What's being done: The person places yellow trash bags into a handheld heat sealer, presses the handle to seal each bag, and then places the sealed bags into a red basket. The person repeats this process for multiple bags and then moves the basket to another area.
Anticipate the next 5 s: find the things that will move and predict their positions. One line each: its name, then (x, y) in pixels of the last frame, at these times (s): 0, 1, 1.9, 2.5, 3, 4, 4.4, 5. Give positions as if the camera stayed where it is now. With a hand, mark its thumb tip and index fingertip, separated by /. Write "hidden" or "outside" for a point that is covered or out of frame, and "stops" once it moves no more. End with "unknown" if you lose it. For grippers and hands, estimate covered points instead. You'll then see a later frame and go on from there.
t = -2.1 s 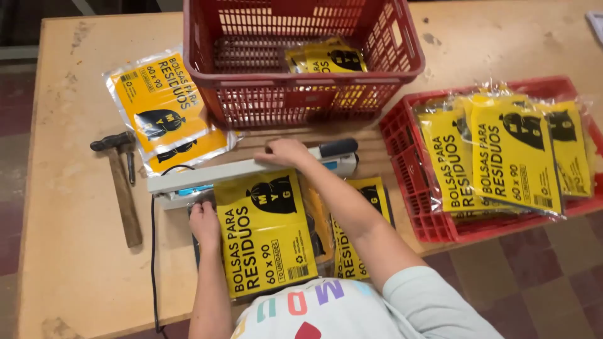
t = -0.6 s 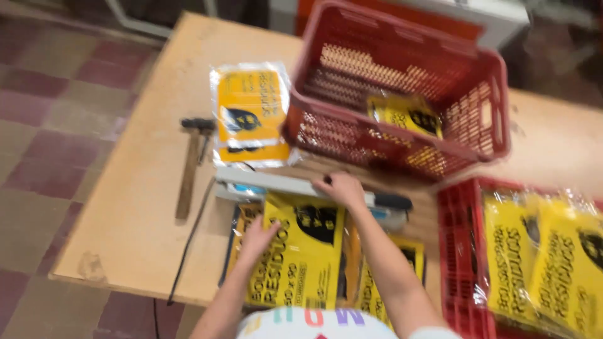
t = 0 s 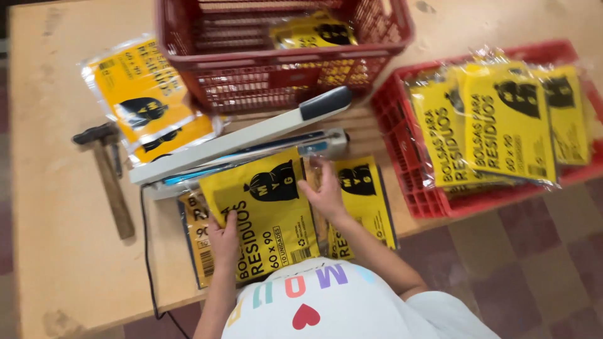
yellow 60x90 trash bag pack: (261, 215) (497, 122) (539, 105) stops
yellow 60x90 trash bag pack: (360, 207) (360, 207) (347, 194) (250, 227) (255, 215) (250, 224) (251, 222) (257, 215)
left hand: (233, 213)/(224, 202) (292, 202)/(297, 200) (294, 222)/(288, 197) (222, 219)/(215, 218) (200, 184)/(200, 187) (184, 184)/(190, 183) (178, 176)/(182, 178) (188, 185)/(187, 184)
right hand: (297, 183)/(311, 162) (549, 117)/outside (385, 212)/(378, 208) (278, 188)/(280, 177) (285, 153)/(290, 151) (274, 175)/(267, 174) (279, 167)/(276, 165) (250, 151)/(248, 149)

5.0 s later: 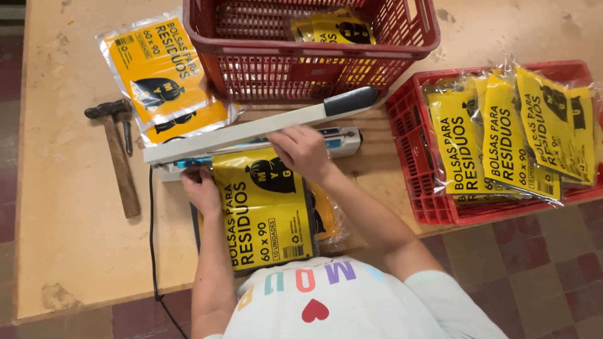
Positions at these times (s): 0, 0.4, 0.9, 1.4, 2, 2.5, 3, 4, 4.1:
white heat sealer with black-tipped handle: (259, 135) (255, 142) (254, 149) (253, 150) (255, 146) stops
yellow 60x90 trash bag pack: (553, 122) (553, 122) (553, 122) (553, 122) (553, 122) (553, 122) (562, 122) (581, 121) (574, 127)
yellow 60x90 trash bag pack: (264, 207) (262, 204) (263, 211) (262, 209) (261, 206) (270, 205) (488, 131) (500, 127) (500, 127)
left hand: (201, 171)/(200, 170) (199, 170)/(195, 168) (224, 185)/(215, 187) (245, 184)/(220, 185) (242, 195)/(228, 191) (245, 214)/(241, 201) (315, 216)/(320, 206) (353, 203)/(355, 194) (345, 198)/(344, 193)
right hand: (270, 142)/(268, 140) (257, 124)/(274, 129) (259, 136)/(277, 139) (259, 135)/(279, 139) (265, 118)/(275, 122) (305, 199)/(311, 187) (564, 142)/(568, 132) (554, 124)/(562, 114) (517, 82)/(518, 72)

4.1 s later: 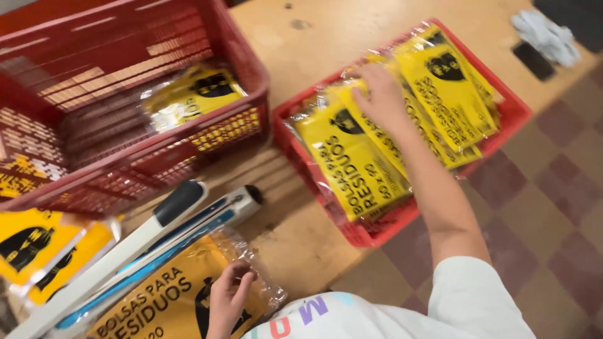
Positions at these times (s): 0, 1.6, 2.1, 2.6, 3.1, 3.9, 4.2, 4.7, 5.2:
stack of yellow trash bag packs: (193, 96) (204, 114) (191, 116) (164, 112) (150, 29) (296, 257) (299, 254) (302, 243) (302, 243)
yellow 60x90 trash bag pack: hidden hidden hidden hidden hidden hidden hidden (301, 252) (197, 334)
right hand: (354, 89)/(351, 79) (207, 72)/(198, 71) (173, 97)/(188, 76) (157, 94)/(150, 80) outside (303, 219)/(308, 204) (302, 211)/(307, 198) (298, 211)/(305, 202) outside

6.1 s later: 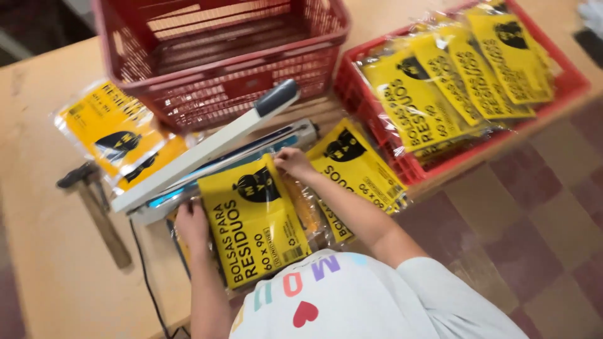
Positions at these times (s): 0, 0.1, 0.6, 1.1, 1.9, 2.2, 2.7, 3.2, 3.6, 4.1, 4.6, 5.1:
yellow 60x90 trash bag pack: (253, 221) (253, 219) (252, 217) (254, 217) (246, 216) (243, 214) (246, 217) (251, 215) (292, 171) (461, 82) (448, 94) (448, 94)
yellow 60x90 trash bag pack: hidden hidden hidden hidden hidden hidden hidden hidden hidden (349, 173) (344, 180) (339, 184)
left hand: (199, 199)/(194, 200) (196, 200)/(192, 200) (188, 203)/(192, 205) (188, 206)/(194, 211) (208, 197)/(209, 202) (211, 198)/(206, 203) (218, 215)/(209, 216) (222, 228)/(225, 229) (240, 220)/(238, 218) (251, 220)/(252, 218) (264, 223)/(264, 219) (261, 227)/(262, 225)
right hand: (272, 163)/(273, 161) (273, 161)/(274, 159) (244, 158)/(248, 152) (221, 143)/(242, 142) (224, 143)/(245, 143) (226, 143)/(245, 143) (228, 138)/(235, 137) (271, 189)/(279, 163) (330, 164)/(328, 155) (424, 95)/(444, 81) (337, 150)/(351, 130) (343, 149)/(348, 143)

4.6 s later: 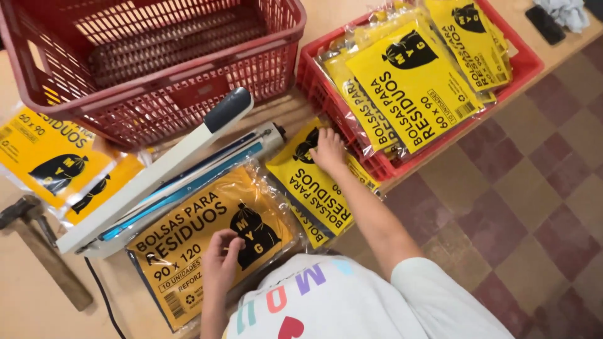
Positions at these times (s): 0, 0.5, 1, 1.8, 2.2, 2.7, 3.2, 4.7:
white heat sealer with black-tipped handle: (165, 179) (165, 179) (165, 179) (165, 179) (165, 179) (173, 182) (176, 184) (160, 182)
yellow 60x90 trash bag pack: (318, 181) (315, 187) (251, 242) (223, 232) (220, 232) (222, 232) (217, 233) (220, 226)
left hand: (239, 240)/(239, 235) (236, 245)/(237, 242) (225, 246)/(196, 227) (149, 223)/(156, 221) (148, 224)/(154, 222) (150, 224)/(158, 225) (147, 225)/(164, 228) (184, 250)/(182, 251)
right hand: (309, 150)/(321, 128) (314, 151)/(318, 144) (290, 243)/(288, 210) (237, 163)/(242, 160) (187, 166)/(192, 165) (173, 164)/(199, 160) (172, 165)/(204, 159) (251, 209)/(254, 189)

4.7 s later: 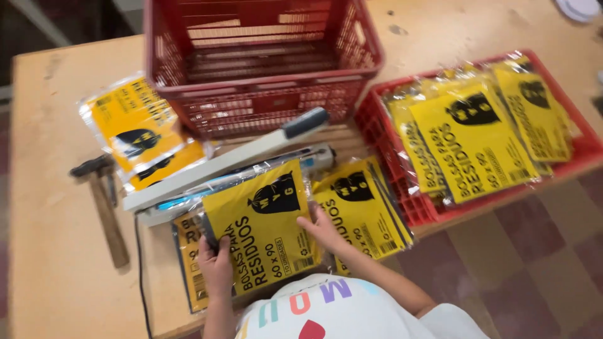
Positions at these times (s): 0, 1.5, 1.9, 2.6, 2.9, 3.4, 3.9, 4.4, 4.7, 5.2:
white heat sealer with black-tipped handle: (228, 169) (228, 169) (228, 169) (228, 169) (228, 169) (228, 169) (228, 169) (228, 170) (232, 176) (243, 175)
yellow 60x90 trash bag pack: (261, 226) (513, 114) (513, 114) (513, 114) (513, 114) (513, 114) (513, 114) (513, 114) (513, 114) hidden
yellow 60x90 trash bag pack: (360, 212) (347, 216) (348, 221) (263, 244) (258, 244) (261, 242) (258, 233) (255, 233) stops
left hand: (228, 237)/(226, 238) (273, 242)/(276, 241) (277, 248)/(279, 244) (212, 227)/(217, 228) (206, 218)/(209, 217) (199, 214)/(204, 219) (196, 206)/(197, 207) (190, 205)/(192, 205) (191, 206)/(196, 208) (203, 199)/(205, 204)
right hand: (297, 217)/(301, 200) (357, 190)/(374, 177) (364, 190)/(368, 185) (289, 202)/(297, 197) (283, 177)/(285, 178) (285, 184)/(287, 181) (286, 174)/(291, 170) (235, 147)/(244, 142) (237, 160)/(254, 159) (231, 163)/(258, 165)

